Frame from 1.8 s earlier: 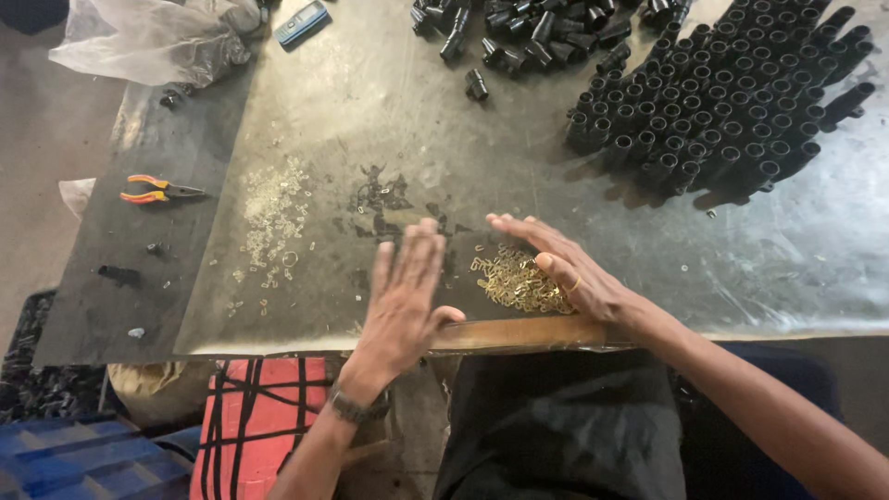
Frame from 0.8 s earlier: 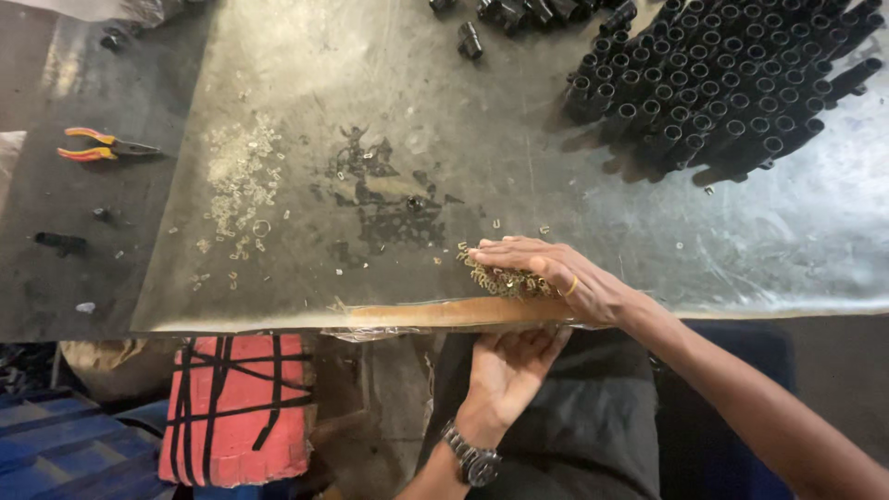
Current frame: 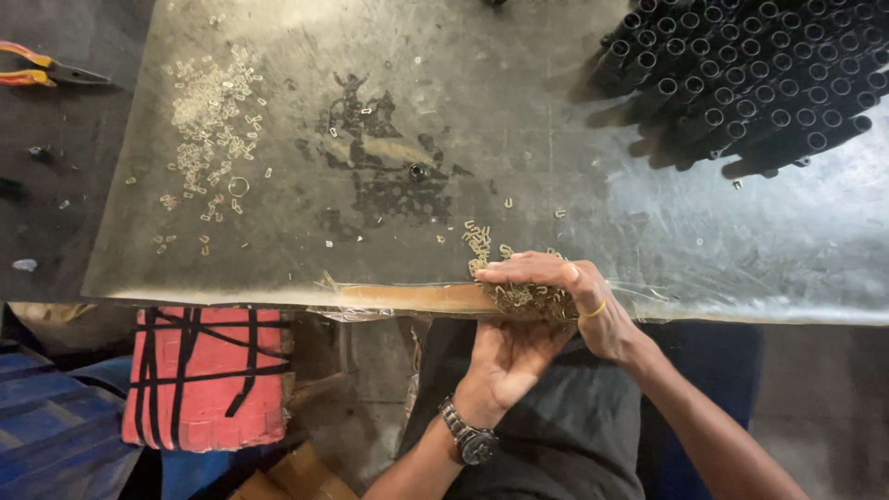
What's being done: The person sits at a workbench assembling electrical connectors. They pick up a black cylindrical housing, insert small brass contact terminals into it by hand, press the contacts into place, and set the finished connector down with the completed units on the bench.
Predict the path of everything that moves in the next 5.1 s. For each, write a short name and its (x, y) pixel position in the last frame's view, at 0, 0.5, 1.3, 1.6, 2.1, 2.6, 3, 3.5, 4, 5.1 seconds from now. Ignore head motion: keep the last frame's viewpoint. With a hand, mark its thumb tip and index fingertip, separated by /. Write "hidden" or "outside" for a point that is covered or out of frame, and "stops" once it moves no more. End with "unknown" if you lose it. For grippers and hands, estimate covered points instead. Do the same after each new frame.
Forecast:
pile of small brass contact clips: (528, 297) (530, 300) (537, 314) (540, 316) (544, 323) (535, 323) (534, 327) (533, 334) hidden (507, 347)
left hand: (505, 285)/(540, 278) (516, 282)/(561, 284) (537, 283)/(585, 298) (536, 282)/(590, 299) (527, 291)/(581, 302) (516, 281)/(566, 292) (519, 284)/(562, 296) (521, 291)/(554, 302) (522, 298)/(560, 312) (523, 304)/(546, 315)
right hand: (580, 274)/(494, 278) (579, 271)/(497, 290) (571, 275)/(506, 302) (569, 277)/(506, 304) (576, 282)/(507, 312) (565, 288)/(505, 308) (572, 289)/(500, 311) (578, 298)/(499, 323) (586, 313)/(506, 347) (622, 316)/(530, 364)

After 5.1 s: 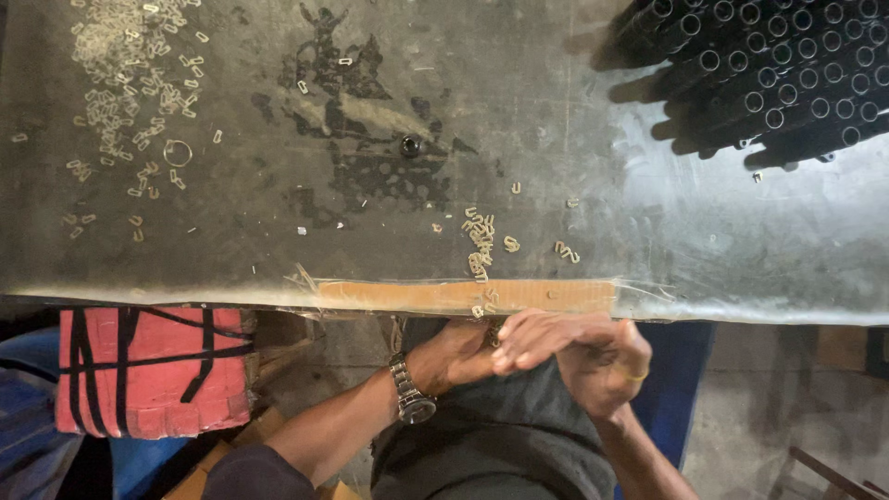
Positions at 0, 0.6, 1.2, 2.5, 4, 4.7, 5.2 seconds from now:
pile of small brass contact clips: (495, 333) (521, 332) (508, 327) (507, 327) (474, 325) (480, 331) (473, 328)
left hand: (513, 289)/(537, 301) (509, 272)/(573, 291) (494, 275)/(549, 280) (501, 271)/(551, 283) (468, 256)/(511, 258) (462, 287)/(504, 280) (447, 273)/(500, 275)
right hand: (634, 321)/(530, 365) (720, 255)/(605, 240) (612, 258)/(524, 218) (612, 329)/(585, 233) (502, 307)/(428, 263) (564, 309)/(471, 286) (528, 277)/(464, 234)

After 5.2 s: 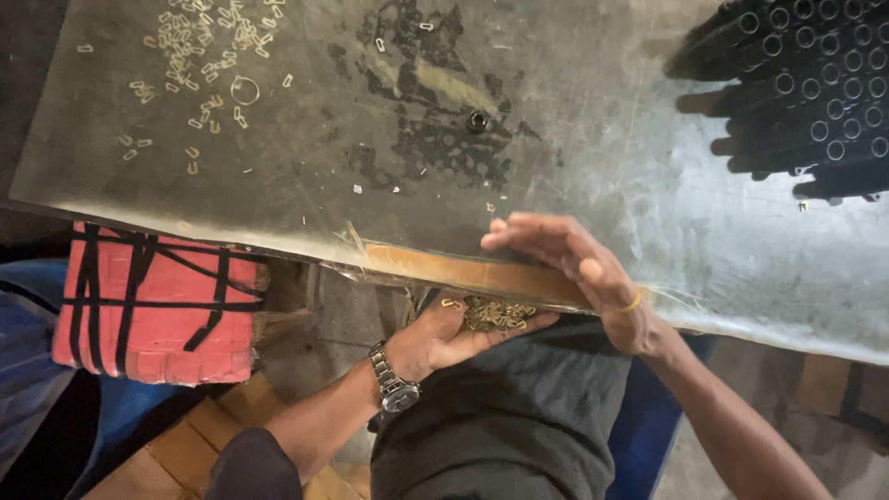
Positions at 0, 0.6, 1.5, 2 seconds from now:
pile of small brass contact clips: (496, 315) (490, 321) (499, 346) (505, 361)
left hand: (479, 258)/(529, 268) (483, 272)/(507, 293) (484, 273)/(517, 276) (501, 326)/(536, 336)
right hand: (588, 265)/(513, 218) (612, 336)/(526, 302) (452, 332)/(434, 309) (507, 434)/(498, 411)

